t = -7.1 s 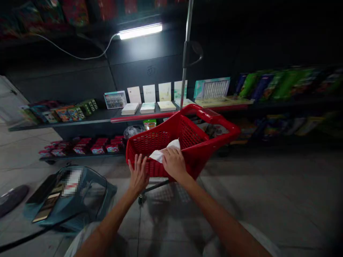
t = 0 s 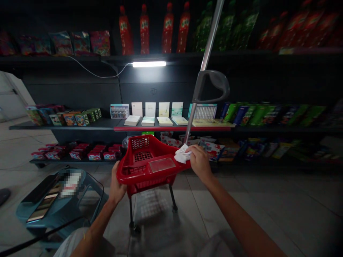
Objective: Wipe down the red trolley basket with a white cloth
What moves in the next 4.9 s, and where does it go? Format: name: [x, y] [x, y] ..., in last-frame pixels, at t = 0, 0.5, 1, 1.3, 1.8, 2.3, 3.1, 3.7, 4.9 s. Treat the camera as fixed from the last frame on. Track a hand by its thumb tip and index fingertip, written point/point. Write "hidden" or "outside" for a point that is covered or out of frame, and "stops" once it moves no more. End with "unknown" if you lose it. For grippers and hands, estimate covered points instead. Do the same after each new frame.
red shopping trolley: hidden [150, 165] [145, 163] [140, 164] [134, 165] [131, 167] [155, 161] [162, 161] [153, 156]
white cloth: [183, 153] [176, 156] [164, 160] [160, 162] [158, 122] [142, 152] [144, 162] [144, 165] [173, 159]
right hand: [192, 153]/[186, 154] [183, 161]/[179, 157] [172, 164]/[168, 162] [170, 166]/[166, 163] [163, 123]/[165, 117] [144, 156]/[148, 149] [148, 168]/[145, 160] [148, 169]/[144, 165] [178, 160]/[175, 158]

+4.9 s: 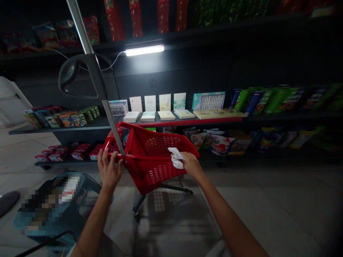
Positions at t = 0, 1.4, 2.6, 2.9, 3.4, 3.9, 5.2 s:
white cloth: [176, 158] [177, 156] [159, 164] [188, 161] [177, 167] [160, 173] [164, 163]
left hand: [121, 160]/[118, 153] [129, 165]/[124, 159] [130, 169]/[124, 162] [130, 169]/[124, 163] stops
right hand: [182, 159]/[178, 156] [183, 158]/[179, 155] [165, 160]/[159, 153] [193, 158]/[189, 155] [180, 165]/[183, 165] [161, 170]/[165, 170] [163, 166]/[166, 163]

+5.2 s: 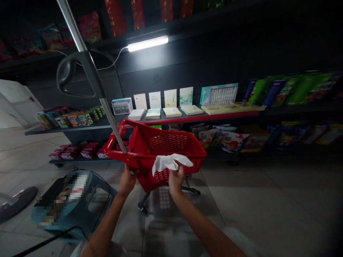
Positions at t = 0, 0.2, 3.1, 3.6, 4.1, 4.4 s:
white cloth: [170, 163] [168, 171] [157, 177] [185, 166] [214, 155] [214, 150]
right hand: [170, 165]/[172, 162] [167, 171]/[169, 169] [158, 177]/[157, 174] unknown

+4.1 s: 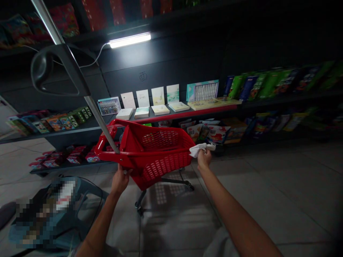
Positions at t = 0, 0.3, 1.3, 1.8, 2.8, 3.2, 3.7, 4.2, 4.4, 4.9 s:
red shopping trolley: [150, 153] [149, 153] [139, 157] [130, 161] [127, 165] [130, 165] [137, 166] [145, 168] [148, 170] [155, 176]
white cloth: [200, 149] [200, 144] [174, 167] [155, 186] [162, 176] [162, 176] [166, 172] [153, 212] [152, 214] [150, 190]
left hand: [131, 169]/[124, 161] [130, 170]/[123, 162] [132, 175]/[121, 169] [130, 176]/[118, 172] [130, 177]/[113, 175] [128, 177]/[113, 173] unknown
right hand: [201, 148]/[200, 147] [200, 147]/[199, 143] [176, 164]/[174, 163] [158, 186]/[156, 181] [165, 176]/[162, 171] [164, 178]/[163, 173] [169, 173]/[168, 169] [156, 206]/[155, 203] [158, 209]/[157, 209] [154, 186]/[151, 182]

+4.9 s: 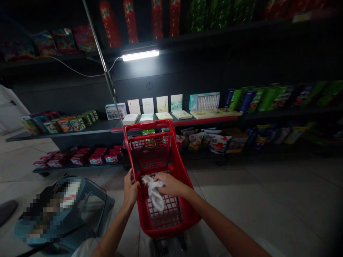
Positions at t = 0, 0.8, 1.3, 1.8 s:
white cloth: [154, 191] [144, 174] [156, 146] [159, 154]
right hand: [158, 188]/[155, 184] [147, 176]/[145, 170] [158, 152]/[158, 148] [162, 151]/[163, 151]

